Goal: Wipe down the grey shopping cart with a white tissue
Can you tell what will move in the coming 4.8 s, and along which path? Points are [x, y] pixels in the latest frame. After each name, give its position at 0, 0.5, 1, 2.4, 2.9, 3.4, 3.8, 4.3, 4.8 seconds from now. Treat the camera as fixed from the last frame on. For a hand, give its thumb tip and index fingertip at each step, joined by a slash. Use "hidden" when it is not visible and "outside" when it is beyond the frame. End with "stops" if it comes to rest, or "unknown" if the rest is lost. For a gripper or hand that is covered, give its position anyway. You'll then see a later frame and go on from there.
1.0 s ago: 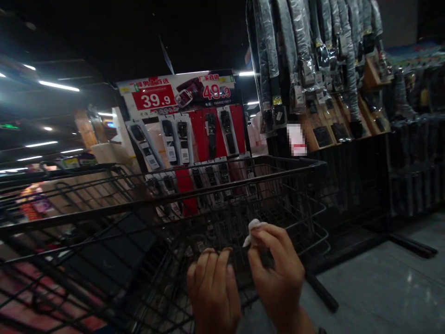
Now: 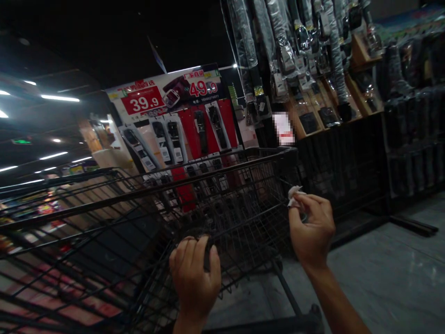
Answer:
crumpled white tissue: [294, 196] [208, 242] [234, 232] [261, 234] [295, 219] [282, 229] [234, 248] [195, 273] [253, 239]
left hand: [211, 247]/[209, 238] [206, 248]/[207, 239] [213, 251]/[211, 234] [211, 246]/[208, 233] [217, 249]/[217, 232] [211, 279]/[211, 263] [203, 297]/[202, 280] [206, 297]/[200, 285] [205, 288]/[203, 270]
right hand: [296, 202]/[292, 197] [217, 258]/[199, 247] [236, 241]/[227, 237] [264, 238]/[257, 238] [297, 220]/[299, 219] [282, 232]/[284, 231] [235, 255]/[228, 253] [196, 287]/[190, 285] [260, 242]/[251, 243]

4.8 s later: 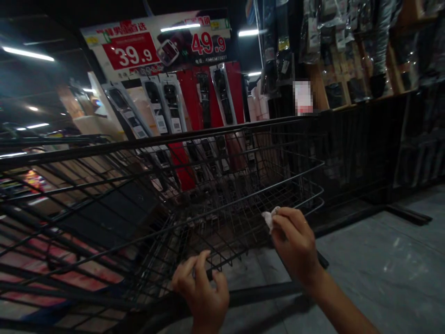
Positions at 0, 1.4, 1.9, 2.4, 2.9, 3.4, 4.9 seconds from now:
crumpled white tissue: [269, 218] [220, 261] [249, 244] [310, 205] [312, 205] [259, 239] [205, 232]
left hand: [210, 268]/[209, 249] [213, 268]/[210, 249] [211, 266]/[210, 250] [213, 259]/[212, 246] [217, 259]/[212, 245] [217, 264]/[214, 247] [138, 268]/[159, 241]
right hand: [277, 222]/[267, 222] [223, 277]/[214, 270] [255, 251]/[247, 248] [316, 213]/[310, 207] [315, 215]/[308, 210] [266, 251]/[255, 245] [217, 240]/[203, 237]

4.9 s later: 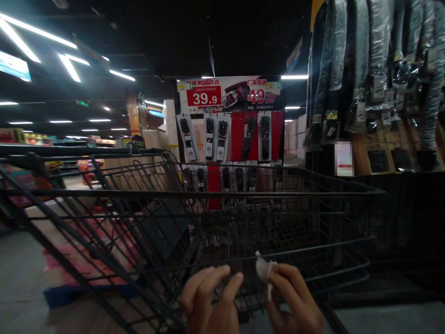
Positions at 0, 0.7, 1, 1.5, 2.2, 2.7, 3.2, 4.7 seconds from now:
crumpled white tissue: [264, 269] [267, 221] [239, 195] [242, 196] [252, 190] [334, 191] [318, 190] [396, 229]
left hand: [216, 284]/[236, 268] [219, 218]/[226, 190] [226, 217]/[225, 191] [218, 222]/[226, 191] [219, 224]/[226, 191] [249, 216]/[251, 190] [276, 211]/[275, 189] [294, 222]/[290, 196]
right hand: [275, 280]/[264, 274] [274, 231]/[263, 227] [245, 214]/[241, 199] [248, 206]/[240, 197] [265, 197]/[255, 193] [339, 195]/[334, 191] [327, 197]/[314, 190] [403, 235]/[397, 232]

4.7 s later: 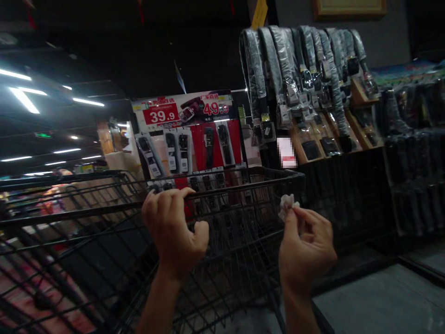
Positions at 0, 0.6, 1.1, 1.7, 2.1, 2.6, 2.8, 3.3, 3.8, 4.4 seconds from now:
crumpled white tissue: [287, 206] [215, 222] [277, 219] [265, 217] [225, 229] [221, 236] [221, 236] [236, 229] [231, 244] [219, 242]
left hand: [200, 218]/[195, 195] [201, 224]/[198, 195] [202, 225]/[198, 195] [201, 227]/[200, 192] [203, 267]/[205, 241] [206, 284]/[212, 253] [205, 285]/[212, 254] [211, 286]/[212, 254] [209, 286]/[212, 253] [215, 286]/[212, 255]
right hand: [289, 210]/[289, 209] [222, 237]/[212, 231] [281, 221]/[284, 222] [265, 225]/[268, 221] [232, 242]/[226, 237] [231, 245]/[225, 243] [230, 246]/[225, 244] [234, 239]/[234, 230] [241, 248]/[233, 248] [227, 255]/[216, 250]

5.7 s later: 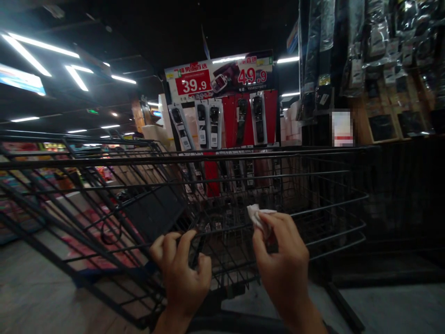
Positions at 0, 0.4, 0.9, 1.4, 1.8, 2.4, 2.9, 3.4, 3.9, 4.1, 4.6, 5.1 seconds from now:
crumpled white tissue: [257, 215] [234, 222] [265, 215] [279, 212] [277, 214] [263, 219] [279, 218] [212, 227] [156, 265] [74, 191] [126, 242] [16, 198]
left hand: [197, 251]/[196, 234] [203, 254]/[200, 236] [228, 263]/[228, 234] [242, 268]/[245, 231] [236, 268]/[242, 232] [206, 287]/[212, 260] [157, 277]/[162, 258] [153, 282]/[163, 261] [121, 292]/[110, 266] [113, 292]/[89, 276] [79, 252]/[98, 245] [96, 251]/[106, 239]
right hand: [265, 227]/[257, 217] [246, 236]/[236, 224] [275, 225]/[267, 217] [286, 220]/[280, 214] [282, 224]/[278, 219] [275, 231]/[267, 225] [288, 225]/[284, 220] [214, 238]/[208, 235] [160, 279]/[147, 278] [86, 208]/[64, 204] [131, 256]/[123, 253] [10, 213]/[27, 211]

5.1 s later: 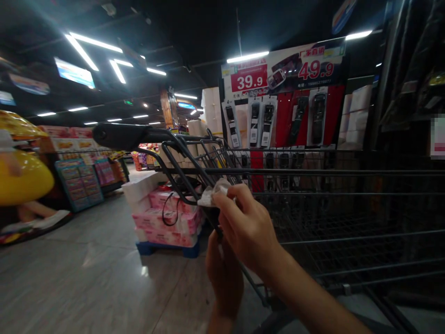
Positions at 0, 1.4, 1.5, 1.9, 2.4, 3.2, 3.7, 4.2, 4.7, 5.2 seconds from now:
crumpled white tissue: [213, 194] [269, 187] [298, 169] [234, 166] [287, 204] [301, 199] [319, 256] [306, 218] [308, 269] [298, 245]
left hand: [230, 236]/[227, 227] [236, 185]/[236, 161] [238, 185]/[238, 164] [239, 181]/[237, 170] [239, 184]/[239, 164] [265, 188]/[259, 164] [268, 187]/[258, 161] [276, 242]/[282, 224] [288, 254]/[288, 236] [299, 269]/[290, 237]
right hand: [225, 208]/[214, 204] [284, 197]/[270, 191] [306, 182]/[294, 175] [241, 183]/[227, 177] [294, 207]/[285, 207] [311, 207]/[299, 201] [325, 262]/[317, 259] [319, 228]/[308, 226] [312, 270]/[308, 269] [310, 256]/[303, 250]

